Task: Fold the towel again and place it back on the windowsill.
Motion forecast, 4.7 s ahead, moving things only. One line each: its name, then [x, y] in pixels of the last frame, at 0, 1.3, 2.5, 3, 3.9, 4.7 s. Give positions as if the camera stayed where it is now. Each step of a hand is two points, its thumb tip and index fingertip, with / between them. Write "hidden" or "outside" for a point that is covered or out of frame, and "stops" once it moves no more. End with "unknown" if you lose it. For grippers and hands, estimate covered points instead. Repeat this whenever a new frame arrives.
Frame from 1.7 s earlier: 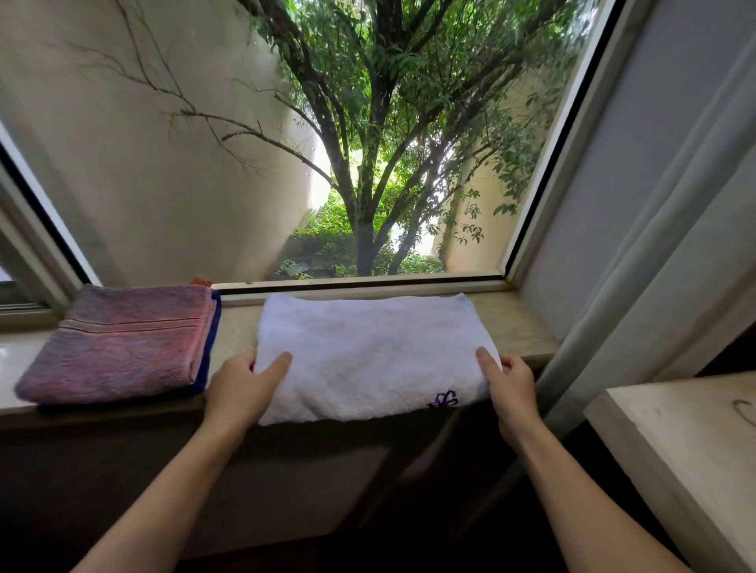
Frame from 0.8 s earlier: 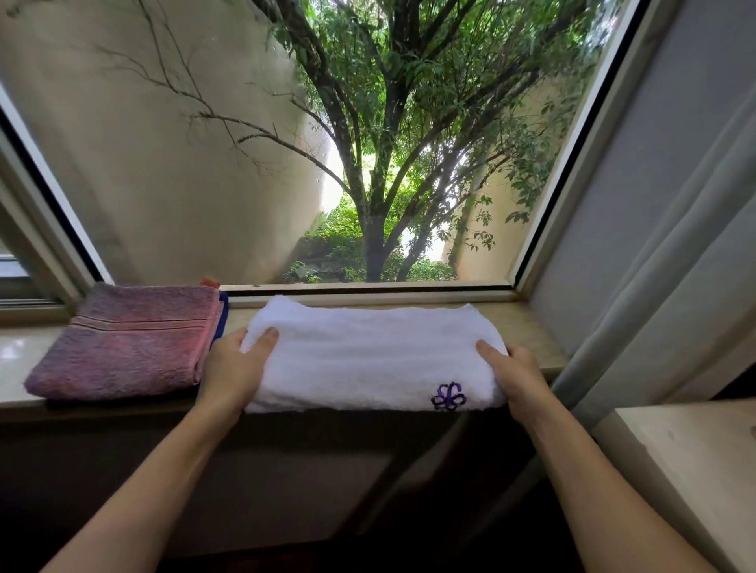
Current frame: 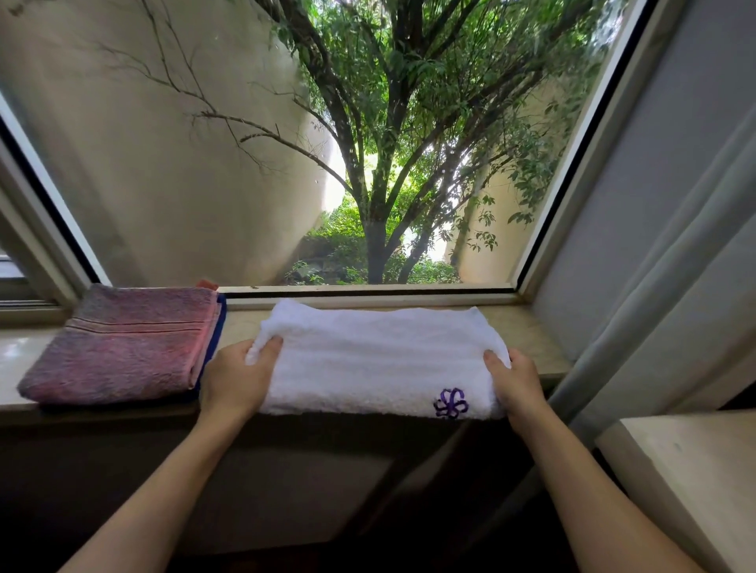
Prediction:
white towel with purple flower: [380, 360] [371, 348] [384, 347] [380, 347] [379, 315] [343, 329]
left hand: [275, 332]/[275, 357] [281, 311]/[263, 317] [377, 307]/[371, 298] [375, 315]/[362, 310] [387, 238]/[377, 248] [301, 277]/[298, 279]
right hand: [490, 349]/[486, 347] [466, 330]/[483, 329] [379, 364]/[389, 404] [380, 363]/[389, 381] [423, 301]/[462, 289] [293, 377]/[312, 344]

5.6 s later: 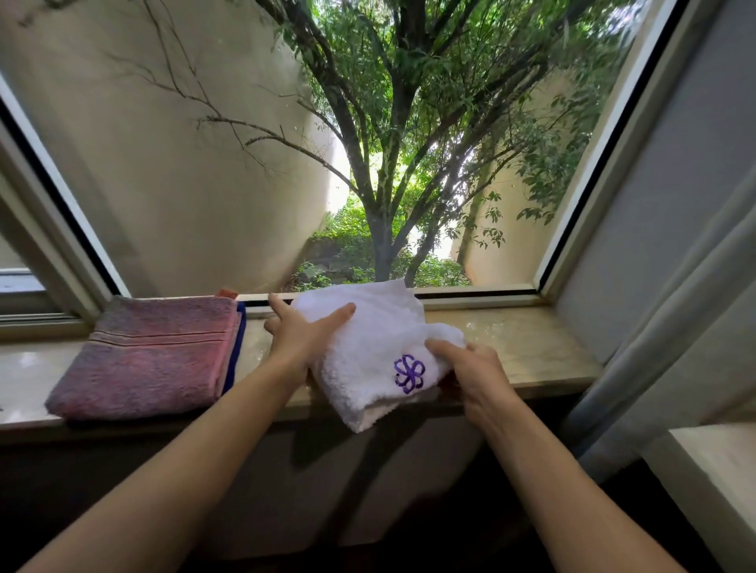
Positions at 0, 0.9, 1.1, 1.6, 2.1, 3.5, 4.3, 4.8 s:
white towel with purple flower: [372, 348] [361, 345] [367, 346] [381, 356] [382, 361] [379, 357] stops
left hand: [353, 304]/[269, 291] [332, 389]/[309, 337] [333, 382]/[316, 336] [353, 410]/[336, 337] [366, 323]/[334, 333] [340, 298]/[328, 296] [335, 282]/[325, 300] [366, 368]/[331, 334]
right hand: [424, 345]/[431, 348] [390, 366]/[398, 349] [402, 358]/[408, 343] [413, 362]/[425, 365] [431, 379]/[417, 356] [409, 307]/[411, 311] [417, 291]/[422, 307] [394, 354]/[419, 343]

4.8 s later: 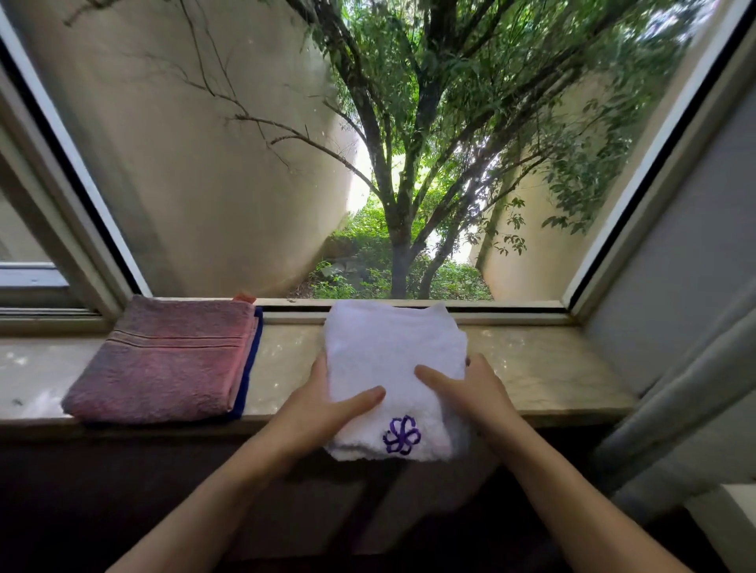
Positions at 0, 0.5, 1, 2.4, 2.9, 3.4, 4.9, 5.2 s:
white towel with purple flower: [395, 376] [389, 373] [389, 378] [391, 379] [389, 378] [396, 375] [353, 353] [291, 334]
left hand: [385, 387]/[349, 347] [375, 385]/[343, 350] [351, 393]/[348, 385] [361, 372]/[365, 361] [365, 352]/[350, 337] [368, 344]/[341, 334] [317, 319]/[302, 315] [242, 298]/[235, 288]
right hand: [414, 372]/[439, 360] [427, 372]/[434, 333] [421, 359]/[425, 381] [439, 331]/[424, 335] [435, 347]/[446, 345] [462, 326]/[462, 338] [399, 330]/[393, 327] [343, 306]/[337, 307]

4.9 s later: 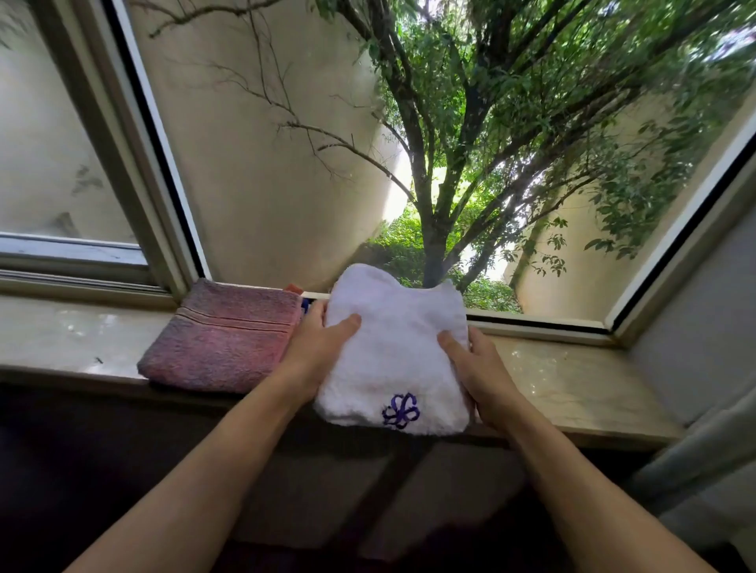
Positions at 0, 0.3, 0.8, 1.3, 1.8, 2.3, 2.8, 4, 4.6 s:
white towel with purple flower: [395, 350] [340, 325] [228, 289] [234, 319] [223, 317] [227, 316] [216, 316] [239, 323] [237, 325]
left hand: [365, 314]/[350, 309] [301, 288]/[294, 279] [186, 253]/[185, 251] [195, 288]/[190, 294] [186, 296]/[182, 281] [195, 297]/[189, 280] [193, 302]/[206, 271] [196, 291]/[200, 274] [211, 297]/[211, 275]
right hand: [440, 333]/[434, 329] [390, 304]/[385, 304] [278, 269]/[274, 277] [276, 306]/[274, 315] [241, 321]/[254, 304] [242, 320]/[269, 306] [222, 300]/[253, 263] [273, 303]/[300, 288] [264, 313]/[288, 293]

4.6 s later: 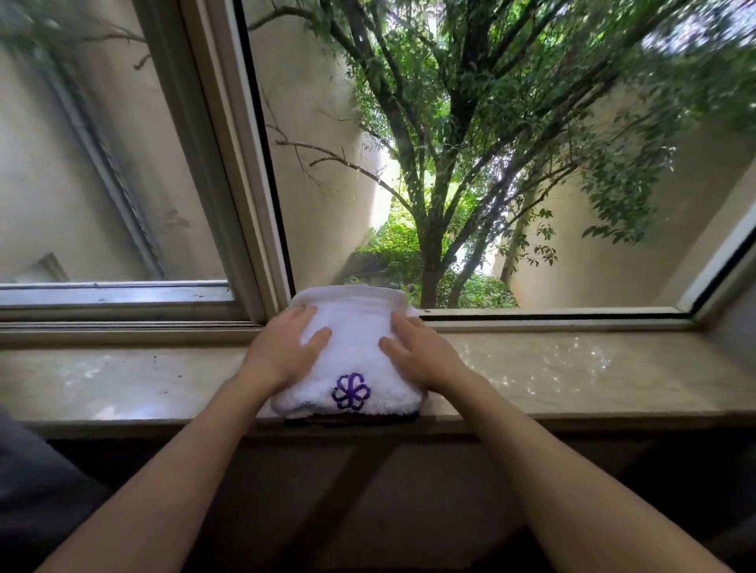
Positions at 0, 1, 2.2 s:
left hand: [325, 326]/[312, 303] [323, 314]/[314, 296] [309, 326]/[307, 319]

